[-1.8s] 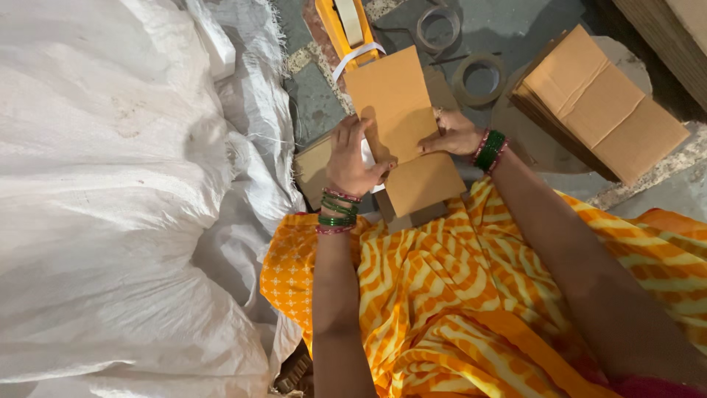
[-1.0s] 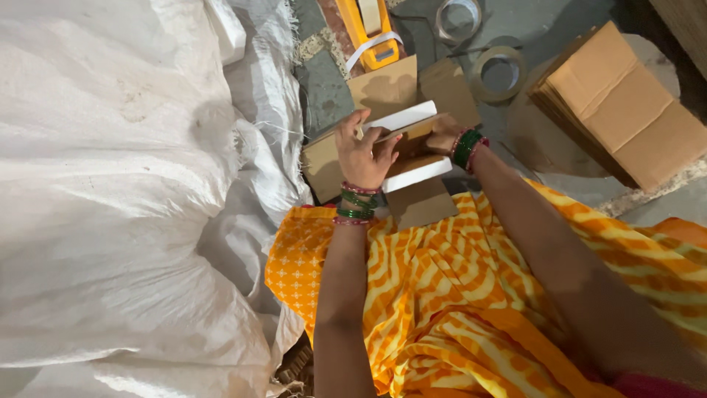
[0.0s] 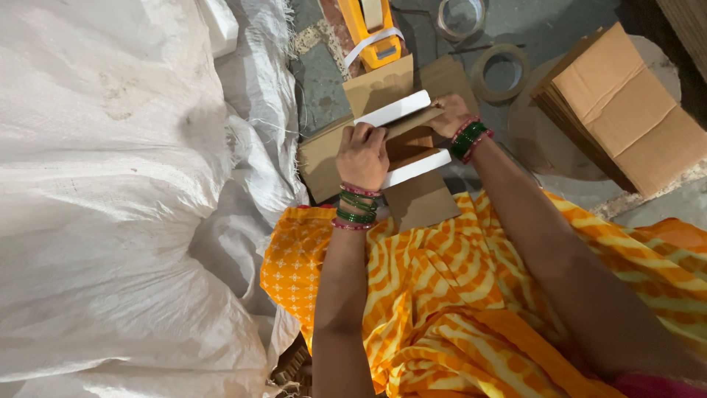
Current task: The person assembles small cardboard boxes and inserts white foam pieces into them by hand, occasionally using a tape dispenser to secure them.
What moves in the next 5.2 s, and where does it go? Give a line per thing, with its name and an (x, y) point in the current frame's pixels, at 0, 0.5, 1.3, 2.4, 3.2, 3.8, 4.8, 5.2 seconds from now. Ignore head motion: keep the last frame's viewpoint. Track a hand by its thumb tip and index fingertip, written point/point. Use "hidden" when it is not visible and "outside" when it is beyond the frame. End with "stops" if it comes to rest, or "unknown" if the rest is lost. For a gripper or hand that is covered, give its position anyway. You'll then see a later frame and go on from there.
creased brown cardboard liner: (407, 135) (403, 136) (398, 140) (396, 140) (399, 140) (398, 137) (385, 119) (388, 119)
small cardboard box with white foam lining: (404, 142) (404, 142) (404, 142) (401, 139) (405, 138) (408, 141) (425, 122) (424, 122)
left hand: (382, 141)/(385, 133) (381, 143)/(367, 143) (372, 135)/(364, 142) (374, 147)/(357, 139) (381, 142)/(356, 136) (372, 176)/(361, 169) (390, 171)/(390, 166) (379, 165)/(382, 149)
right hand: (422, 119)/(426, 113) (414, 123)/(417, 114) (413, 123)/(418, 111) (419, 113)/(426, 100) (417, 131)/(426, 106) (420, 168)/(424, 138) (410, 140)/(397, 119) (407, 146)/(398, 128)

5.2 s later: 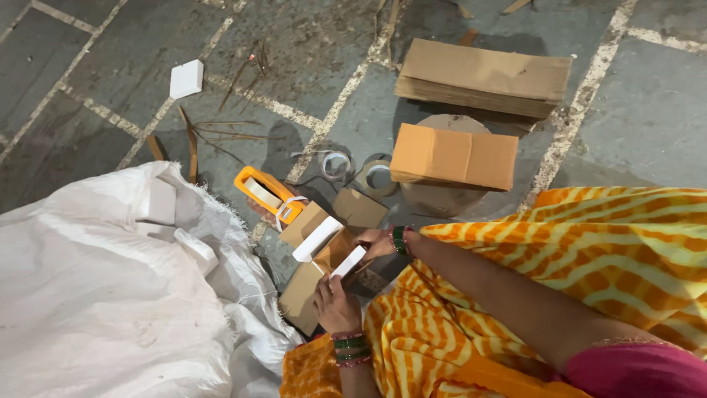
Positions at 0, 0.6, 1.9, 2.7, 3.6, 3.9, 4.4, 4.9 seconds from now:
left hand: (342, 289)/(337, 276) (347, 285)/(336, 266) (363, 275)/(349, 273) (356, 275)/(338, 262) (346, 271)/(323, 251) (345, 269)/(321, 249) (370, 278)/(323, 240) (356, 267)/(322, 237)
right hand: (365, 259)/(353, 249) (372, 268)/(358, 253) (327, 230)/(323, 209) (342, 253)/(337, 216) (334, 247)/(336, 222) (343, 246)/(335, 219) (352, 250)/(340, 219) (312, 194)/(314, 187)

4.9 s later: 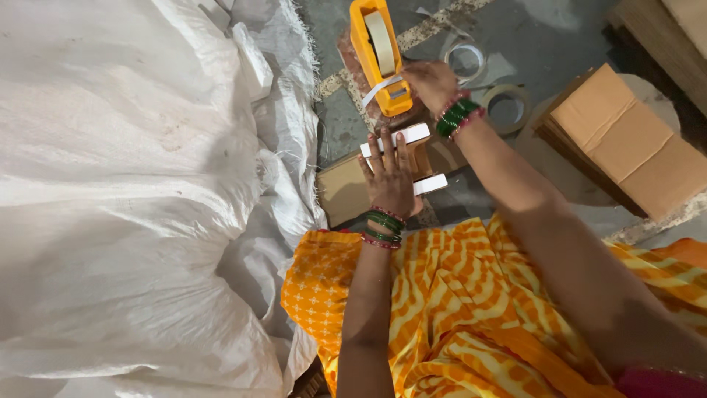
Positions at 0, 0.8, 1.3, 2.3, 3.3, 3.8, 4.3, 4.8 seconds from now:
small cardboard box with white foam lining: (404, 164) (405, 165) (403, 163) (405, 172) (417, 154) (419, 155) (415, 152) (411, 152)
left hand: (406, 179)/(396, 129) (410, 189)/(397, 131) (403, 176)/(395, 132) (406, 193)/(396, 145) (421, 166)/(402, 119) (409, 176)/(407, 124) (372, 80)/(374, 84) (396, 156)/(398, 157)
right hand: (402, 73)/(406, 65) (419, 150)/(418, 148) (426, 133)/(425, 114) (404, 110)/(407, 108) (420, 210)/(418, 125) (423, 165)/(415, 120) (428, 172)/(416, 119) (424, 172)/(410, 121)

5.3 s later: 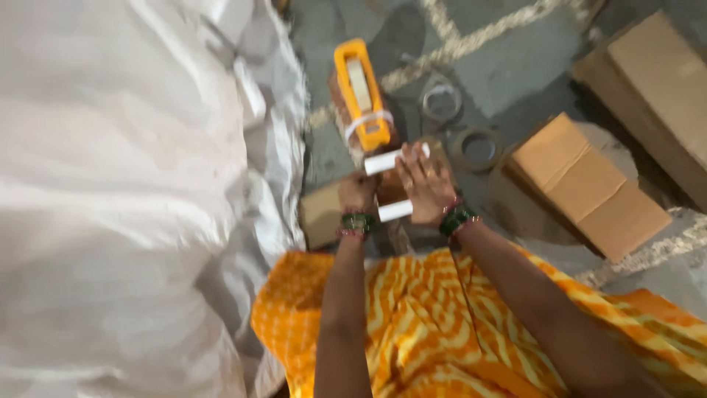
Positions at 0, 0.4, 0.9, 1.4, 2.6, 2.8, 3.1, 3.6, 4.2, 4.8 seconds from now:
creased brown cardboard liner: (392, 187) (392, 183) (388, 178) (386, 177) (369, 183) (373, 188) stops
small cardboard box with white foam lining: (400, 184) (399, 181) (396, 176) (391, 174) (369, 183) (375, 189) stops
left hand: (379, 178)/(377, 180) (363, 168)/(370, 155) (372, 135)/(372, 136) (361, 147)/(351, 153) (350, 184)/(344, 149) (362, 186)/(368, 153) (366, 180)/(365, 153) (353, 179)/(361, 158) (355, 188)/(360, 160) (367, 184)/(359, 153)
right hand: (413, 196)/(401, 153) (404, 204)/(399, 155) (404, 200)/(396, 152) (406, 194)/(390, 150) (392, 173)/(402, 165) (378, 182)/(394, 143) (366, 200)/(396, 146) (366, 198)/(387, 150) (378, 127)/(395, 114) (351, 126)/(354, 125)

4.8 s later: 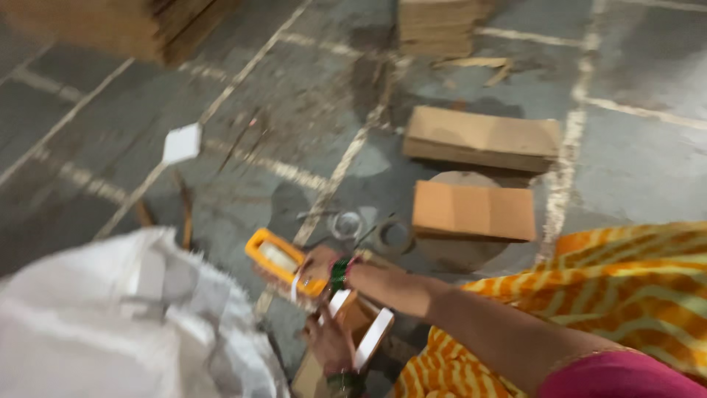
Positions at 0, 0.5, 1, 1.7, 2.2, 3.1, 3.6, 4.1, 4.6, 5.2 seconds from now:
creased brown cardboard liner: (353, 320) (351, 325) (347, 325) (349, 328) (358, 313) (362, 311) (346, 301) (337, 300) (344, 303) (347, 303)
small cardboard box with white foam lining: (353, 323) (350, 325) (347, 325) (350, 327) (360, 317) (365, 315) (349, 298) (345, 295) (348, 297) (350, 298)
left hand: (343, 317)/(320, 298) (334, 317)/(317, 304) (321, 327)/(315, 305) (329, 331)/(316, 304) (335, 319)/(329, 296) (358, 315)/(339, 290) (335, 299)/(317, 286) (288, 263)/(291, 265) (307, 277)/(310, 276) (330, 305)/(334, 303)
right hand: (300, 281)/(303, 277) (338, 310)/(338, 305) (349, 319)/(349, 305) (339, 310)/(336, 295) (332, 280)/(334, 274) (345, 279)/(334, 261) (343, 311)/(331, 275) (343, 305)/(329, 270) (349, 307)/(330, 274) (352, 303)/(333, 270)

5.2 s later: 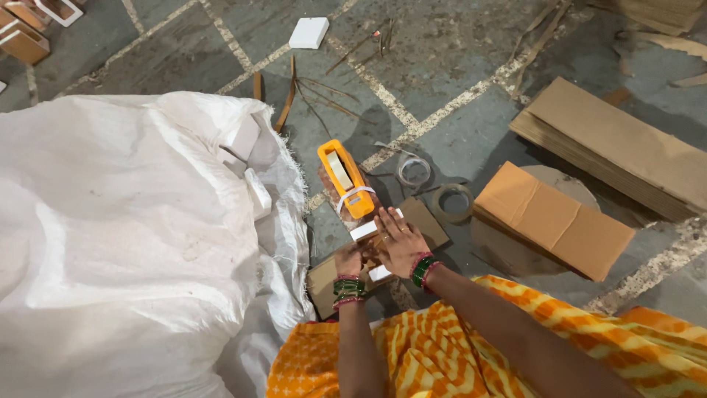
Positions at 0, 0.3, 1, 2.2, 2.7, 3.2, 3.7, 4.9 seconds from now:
creased brown cardboard liner: (378, 249) (378, 247) (374, 249) (393, 268) (380, 265) (385, 264) (380, 262) (382, 253)
small cardboard box with white foam lining: (382, 247) (383, 244) (380, 247) (398, 266) (379, 261) (385, 259) (379, 258) (381, 250)
left hand: (362, 244)/(367, 244) (365, 243)/(353, 246) (359, 215)/(358, 226) (374, 278)/(392, 287) (383, 291)/(336, 275) (376, 283)/(348, 270) (377, 279)/(355, 286) (381, 270)/(366, 282)
right hand: (382, 252)/(379, 215) (384, 250)/(380, 215) (383, 251)/(380, 217) (397, 253)/(398, 228) (409, 275)/(422, 257) (445, 255)/(441, 249) (370, 192)/(380, 199) (392, 257)/(390, 261)

